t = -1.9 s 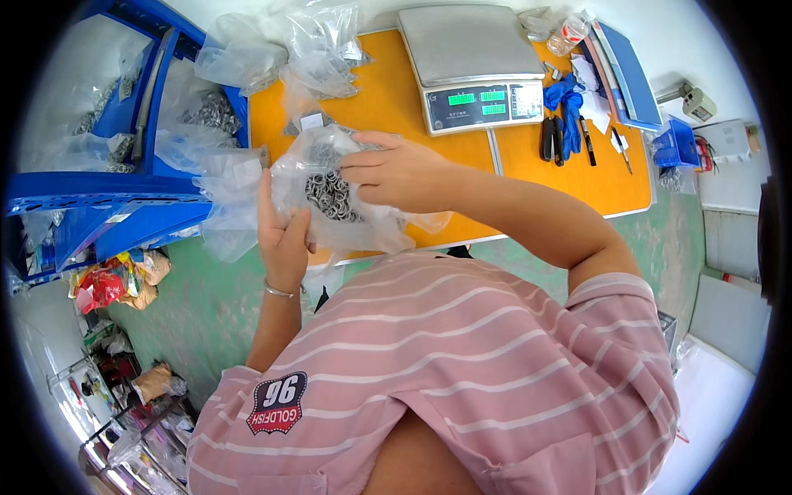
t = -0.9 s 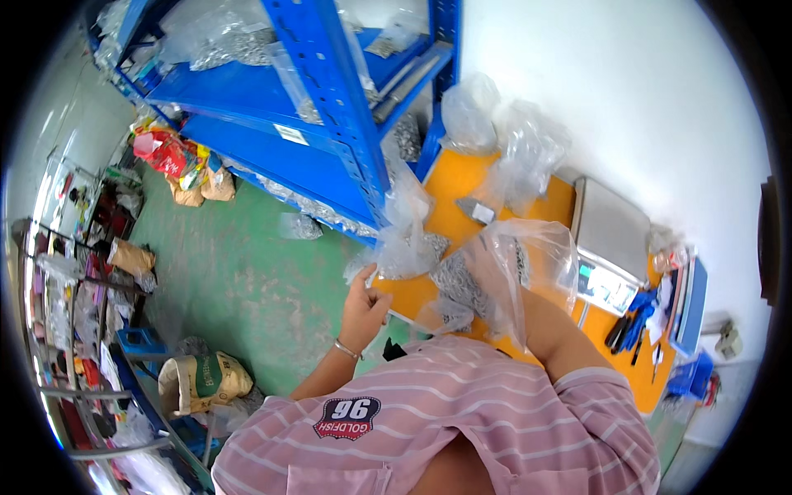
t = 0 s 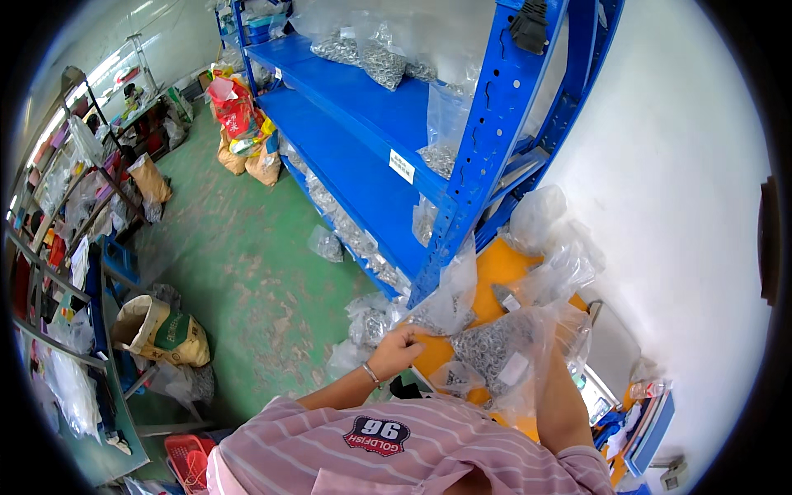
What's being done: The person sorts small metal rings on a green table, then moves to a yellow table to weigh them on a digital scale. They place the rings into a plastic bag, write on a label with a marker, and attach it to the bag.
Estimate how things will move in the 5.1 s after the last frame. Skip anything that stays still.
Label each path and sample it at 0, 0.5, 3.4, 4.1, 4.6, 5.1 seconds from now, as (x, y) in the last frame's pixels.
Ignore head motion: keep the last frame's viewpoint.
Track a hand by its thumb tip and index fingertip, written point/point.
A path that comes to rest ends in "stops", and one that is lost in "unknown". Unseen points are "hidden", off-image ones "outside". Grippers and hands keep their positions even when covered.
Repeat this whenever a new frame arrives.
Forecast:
large clear plastic bag of metal rings: (510, 353) (510, 346) (529, 351) stops
handful of metal rings: hidden hidden outside outside outside (531, 477)
left hand: (422, 346)/(429, 335) (418, 344)/(425, 333) outside outside outside (548, 464)/(563, 466)
right hand: (520, 321)/(524, 322) (542, 315)/(540, 319) unknown

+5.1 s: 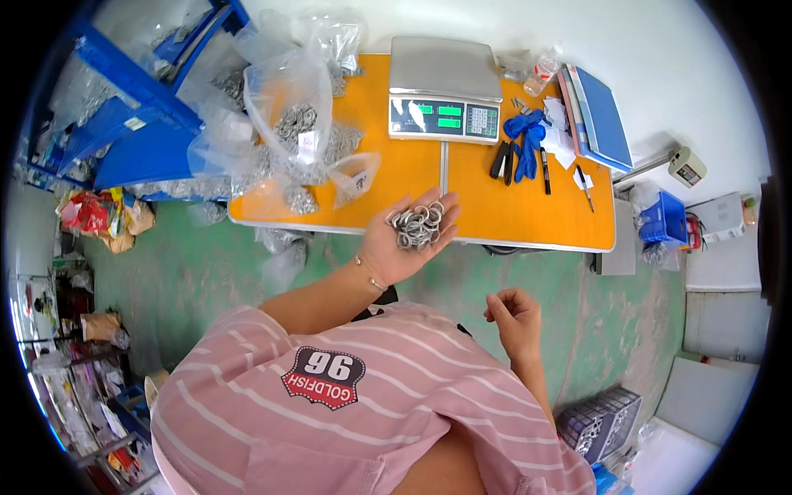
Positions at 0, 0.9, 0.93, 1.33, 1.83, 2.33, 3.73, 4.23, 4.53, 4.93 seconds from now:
handful of metal rings: (417, 225) (374, 122) (374, 118) (395, 53) (416, 56) (436, 59) (447, 70) stops
left hand: (410, 195)/(438, 186) (372, 102)/(378, 97) (372, 96)/(378, 92) (400, 37)/(405, 39) (449, 61)/(446, 61) (399, 69)/(397, 67) (415, 187)/(408, 167) stops
right hand: (491, 295)/(494, 303) (499, 184)/(501, 191) (502, 180)/(504, 187) (531, 181)/(532, 187) (527, 179)/(529, 185) (450, 80)/(441, 72) (496, 83)/(494, 77) (481, 78)/(474, 72) (489, 90)/(487, 80) (481, 85)/(478, 75)

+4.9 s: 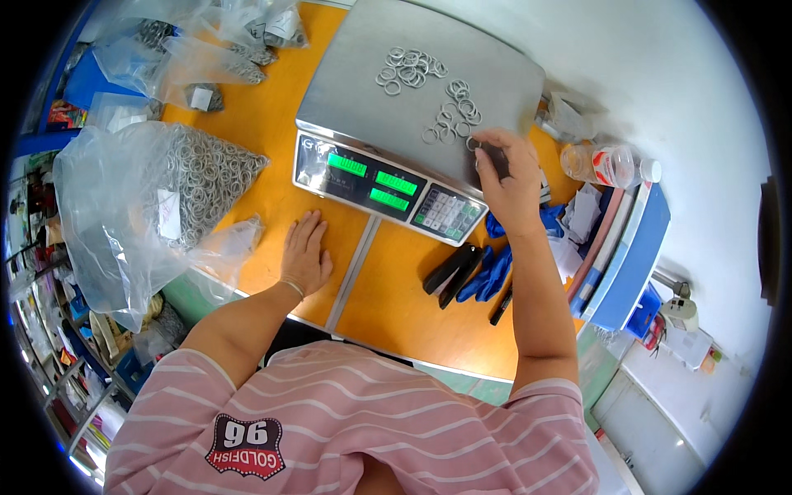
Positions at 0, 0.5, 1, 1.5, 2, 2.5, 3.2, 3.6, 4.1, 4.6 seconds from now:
handful of metal rings: (432, 92) (435, 93) (431, 91) (431, 92) (430, 84) (440, 100) (444, 103) (438, 99) stops
right hand: (481, 154)/(484, 138) (488, 133)/(491, 123) (475, 121)/(469, 111) (465, 133)/(456, 116) (444, 148)/(440, 138) (465, 97)/(466, 84) (490, 110)/(486, 102) (466, 104)/(464, 93) (457, 85)/(463, 73) (456, 90)/(459, 81)

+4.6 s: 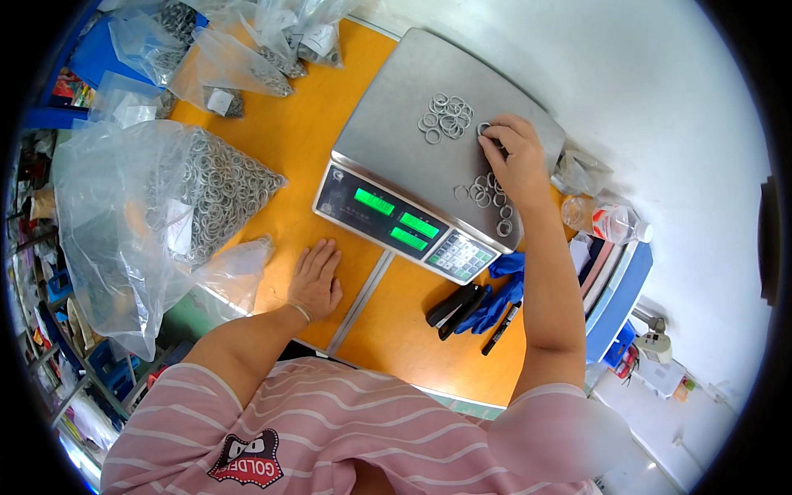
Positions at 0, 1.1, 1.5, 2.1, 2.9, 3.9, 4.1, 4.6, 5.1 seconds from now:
handful of metal rings: (465, 146) (464, 147) (463, 150) (463, 150) (463, 158) (468, 162) stops
small bunch of metal rings: hidden hidden hidden hidden (433, 115) (433, 115) (431, 114) (435, 110) (349, 242)
right hand: (486, 142)/(491, 134) (478, 125)/(472, 106) (477, 133)/(474, 122) (478, 123)/(471, 114) (460, 141)/(463, 136) (467, 148)/(469, 137) (438, 126)/(440, 106) (435, 115)/(440, 103) (428, 214)/(451, 198)

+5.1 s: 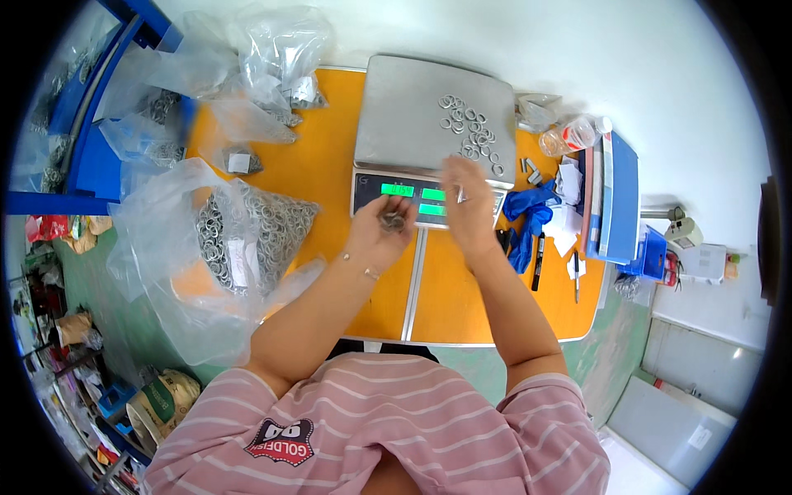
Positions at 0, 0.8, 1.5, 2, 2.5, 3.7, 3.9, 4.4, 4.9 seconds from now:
large clear plastic bag of metal rings: (217, 250) (225, 235) (216, 241) stops
left hand: (382, 192)/(391, 198) (202, 225)/(207, 204) (364, 330)/(367, 288) (344, 332)/(358, 285) unknown
right hand: (440, 179)/(451, 162) (486, 149)/(498, 136) (482, 212)/(496, 203) (480, 213)/(498, 204) (468, 217)/(493, 206) (497, 200)/(497, 196) (488, 225)/(496, 214) (446, 331)/(447, 319) (451, 372)/(454, 362)

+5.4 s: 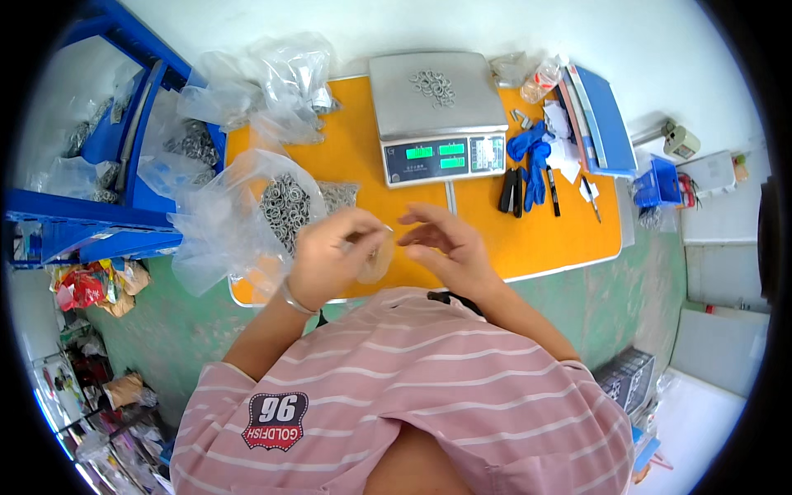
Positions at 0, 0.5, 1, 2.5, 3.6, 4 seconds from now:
handful of metal rings: (433, 87) (433, 87) (433, 87) (421, 100) (421, 148) (423, 153)
single metal ring: (387, 230) (448, 99) hidden hidden hidden hidden
left hand: (370, 232)/(370, 215) (293, 253)/(293, 243) (253, 239)/(251, 230) (421, 149)/(429, 151) (412, 134)/(422, 129) (414, 137)/(424, 133)
right hand: (416, 244)/(412, 229) (453, 100)/(447, 98) (494, 248)/(488, 247) (418, 100)/(422, 97) (453, 101)/(450, 97) (454, 117)/(449, 114)

